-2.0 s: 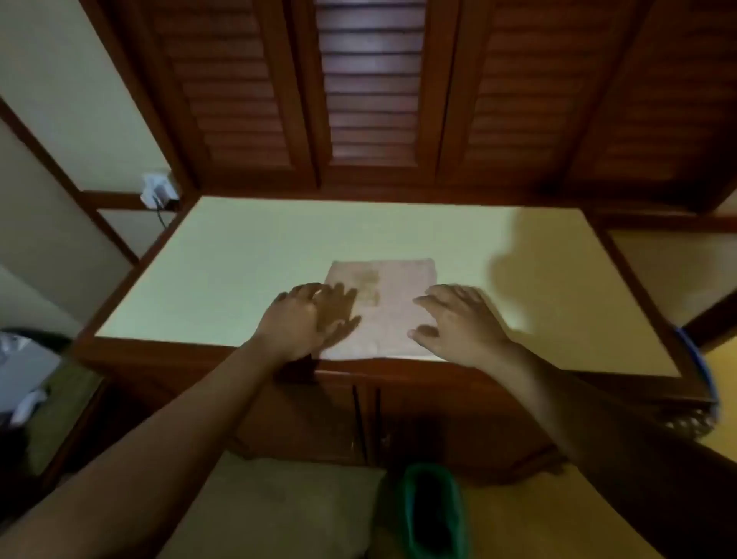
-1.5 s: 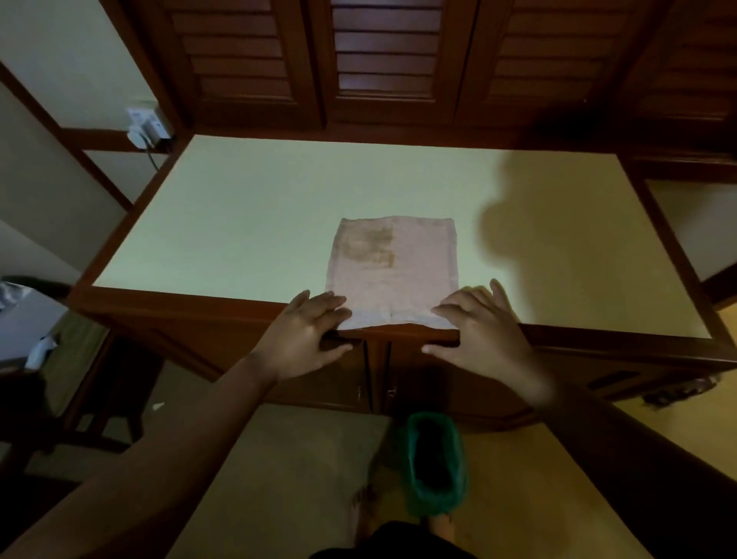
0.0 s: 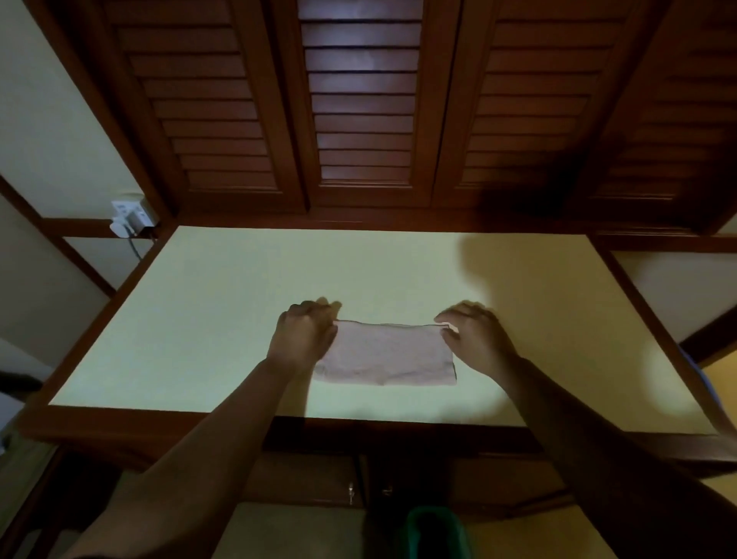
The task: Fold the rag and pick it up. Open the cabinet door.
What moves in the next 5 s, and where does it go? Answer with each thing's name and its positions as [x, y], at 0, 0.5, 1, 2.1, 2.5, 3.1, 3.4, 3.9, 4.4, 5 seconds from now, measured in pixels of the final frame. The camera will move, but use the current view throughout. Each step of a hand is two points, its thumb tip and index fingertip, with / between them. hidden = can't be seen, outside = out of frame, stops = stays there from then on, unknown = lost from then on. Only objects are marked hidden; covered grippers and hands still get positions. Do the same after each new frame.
pink rag: [387, 354] [385, 359] [396, 355] [430, 351] [423, 404] outside outside [386, 550] [396, 551] outside
wooden cabinet door: [288, 478] [288, 478] [288, 478] [288, 478] [288, 478] [288, 478] [288, 478] [265, 448] [264, 458] outside
left hand: [332, 327]/[337, 313] [333, 373]/[316, 387] [331, 359]/[328, 367] [398, 376]/[388, 385] [409, 399]/[411, 402] outside [335, 555]/[343, 551] [359, 501]/[339, 492] [349, 527]/[349, 531] outside
right hand: [449, 334]/[442, 326] [358, 327]/[325, 323] [356, 325]/[352, 328] [411, 393]/[402, 370] [430, 405]/[420, 389] outside outside [384, 536]/[385, 530] [395, 534]/[396, 530] outside

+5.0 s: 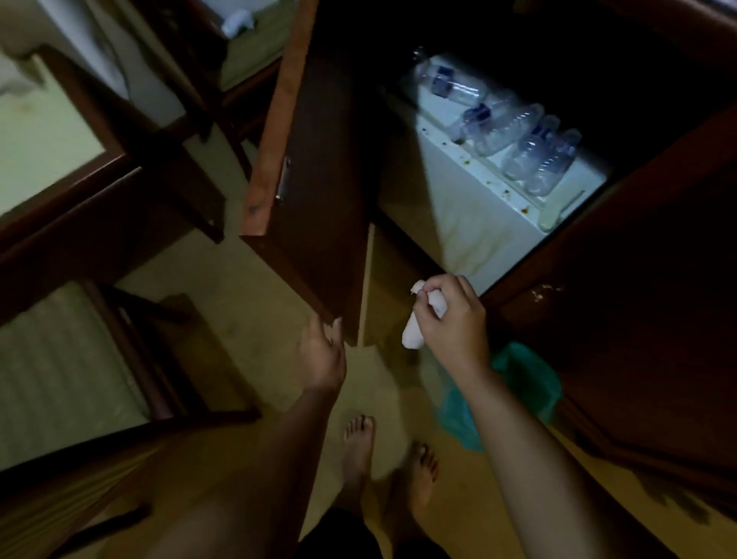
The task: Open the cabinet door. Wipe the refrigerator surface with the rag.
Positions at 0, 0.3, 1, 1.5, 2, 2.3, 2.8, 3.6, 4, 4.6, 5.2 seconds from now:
pink rag: [421, 316] [363, 304] [317, 251] [396, 252] [454, 254] [468, 237] [475, 217] [473, 188] [503, 197] [505, 201] [473, 186]
wooden cabinet door: [317, 161] [225, 158] [190, 115] [322, 168] stops
left hand: [337, 317]/[325, 317] [235, 293]/[213, 286] [186, 231]/[155, 239] [387, 252]/[392, 241] [437, 243]/[439, 235] [452, 223]/[455, 214] [481, 219]/[482, 197] [487, 198]/[473, 167] [521, 225]/[530, 195] [528, 229]/[535, 206] [487, 198]/[488, 173]
right hand: [422, 298]/[425, 295] [363, 292]/[365, 286] [313, 241]/[323, 231] [407, 241]/[406, 231] [471, 256]/[477, 251] [484, 237]/[488, 233] [495, 232]/[503, 222] [516, 224]/[556, 198] [524, 224]/[561, 196] [525, 225]/[561, 197] [513, 217]/[549, 189]

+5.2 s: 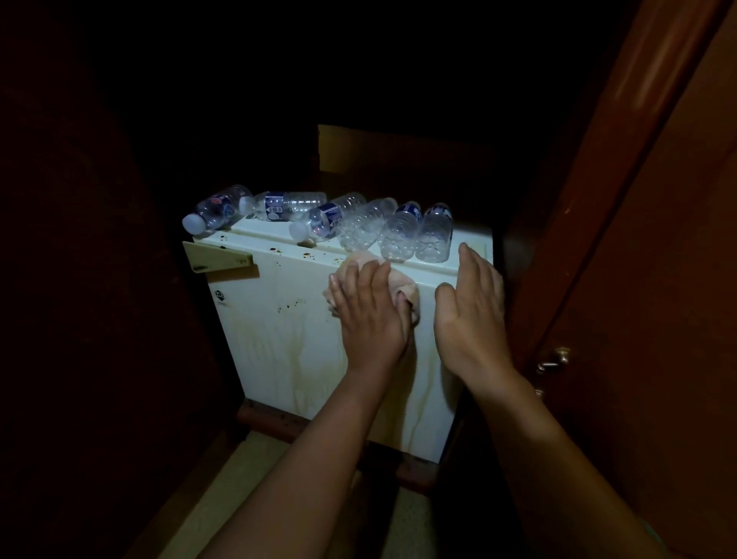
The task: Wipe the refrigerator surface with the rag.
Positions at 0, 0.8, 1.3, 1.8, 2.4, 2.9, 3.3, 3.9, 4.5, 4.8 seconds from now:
pink rag: [368, 287] [353, 282] [344, 276] [323, 273] [277, 264] [314, 264] [316, 263] [327, 264] [310, 268] [286, 261]
left hand: [394, 294]/[379, 265] [376, 295]/[364, 262] [370, 289]/[362, 258] [343, 281]/[339, 258] [295, 264]/[287, 247] [350, 246]/[348, 257] [350, 252]/[343, 254] [362, 267]/[350, 245] [341, 249]/[335, 251] [310, 254]/[307, 243]
right hand: [449, 285]/[464, 243] [355, 231]/[337, 204] [361, 205]/[348, 178] [372, 269]/[358, 257] [368, 273]/[368, 282] [379, 262]/[373, 273] [386, 259]/[374, 269] [392, 258]/[375, 266] [390, 259]/[374, 266] [374, 251]/[362, 252]

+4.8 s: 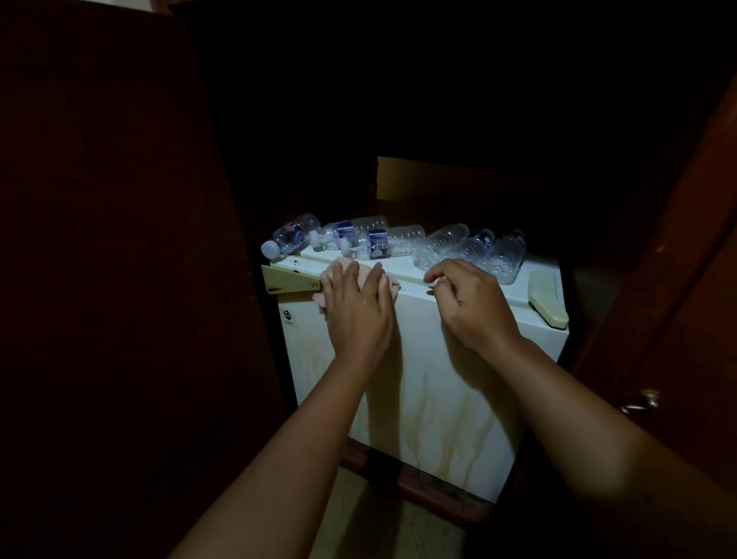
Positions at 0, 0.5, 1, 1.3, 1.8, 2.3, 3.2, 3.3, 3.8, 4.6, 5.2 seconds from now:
pink rag: [355, 286] [342, 281] [362, 296] [334, 288] [328, 287] [324, 288] [329, 292] [336, 296] [332, 292] [371, 301] [519, 342]
left hand: [378, 280]/[374, 269] [358, 266]/[340, 265] [335, 280]/[330, 253] [308, 299]/[282, 279] [291, 312]/[281, 280] [297, 313]/[281, 277] [297, 317]/[279, 278] [297, 316]/[278, 278] [298, 315]/[279, 277] [335, 321]/[330, 285] [495, 342]/[492, 300]
right hand: [443, 281]/[429, 281] [371, 238]/[362, 215] [361, 253]/[349, 234] [315, 298]/[322, 261] [296, 273]/[294, 270] [294, 269]/[282, 264] [308, 281]/[294, 251] [325, 285]/[308, 252] [295, 261]/[295, 240] [393, 310]/[366, 263] [506, 330]/[513, 264]

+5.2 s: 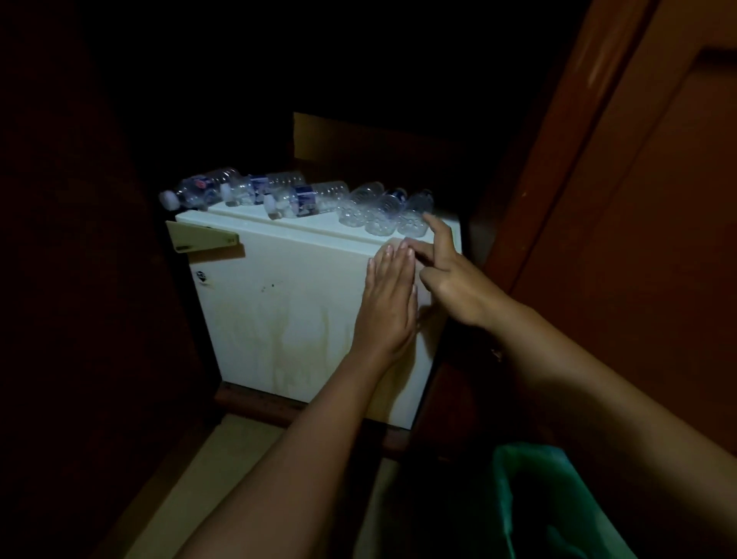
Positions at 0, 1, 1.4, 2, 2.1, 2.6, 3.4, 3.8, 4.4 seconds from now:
pink rag: [425, 282] [404, 281] [406, 297] [397, 316] [396, 315] [394, 312] [394, 321] [375, 368] [378, 382]
left hand: [406, 285]/[403, 249] [432, 277]/[410, 246] [440, 290]/[412, 262] [414, 301]/[401, 276] [415, 293]/[395, 275] [426, 288]/[362, 290] [433, 327]/[405, 296] [378, 340]/[346, 360] [379, 352]/[352, 375]
right hand: [413, 270]/[420, 214] [492, 266]/[551, 214] [492, 264]/[549, 219] stops

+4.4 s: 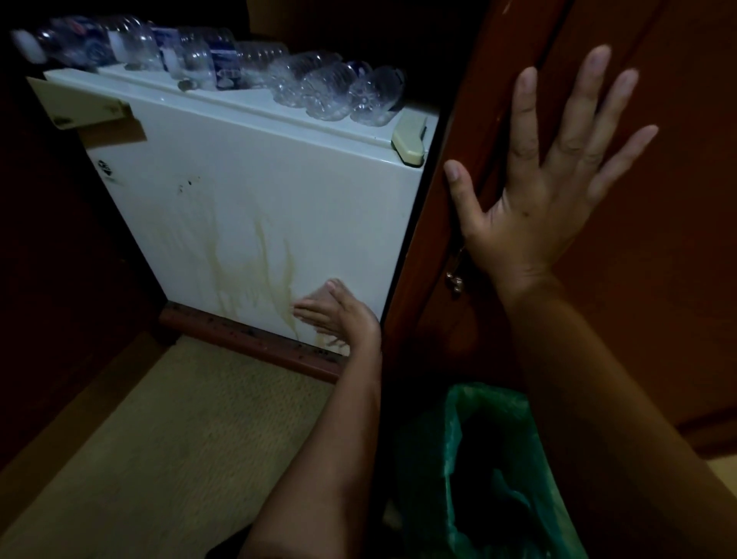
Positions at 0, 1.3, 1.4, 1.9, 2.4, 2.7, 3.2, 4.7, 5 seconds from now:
pink rag: [326, 310] [275, 285] [275, 295] [268, 274] [283, 225] [248, 230] [257, 227] [164, 213] [172, 184]
left hand: [325, 275]/[300, 301] [299, 255]/[249, 264] [287, 265]/[250, 280] [273, 239]/[238, 261] [308, 194]/[248, 196] [266, 201]/[214, 206] [267, 195]/[221, 204] [162, 183]/[124, 183] [171, 155]/[121, 145]
right hand: [460, 149]/[542, 81] [464, 148]/[545, 79] [461, 150]/[541, 80] [462, 148]/[544, 81] [459, 150]/[542, 79] [458, 151]/[540, 77] [388, 186]/[457, 114] [258, 188]/[302, 124] [256, 187]/[305, 128]

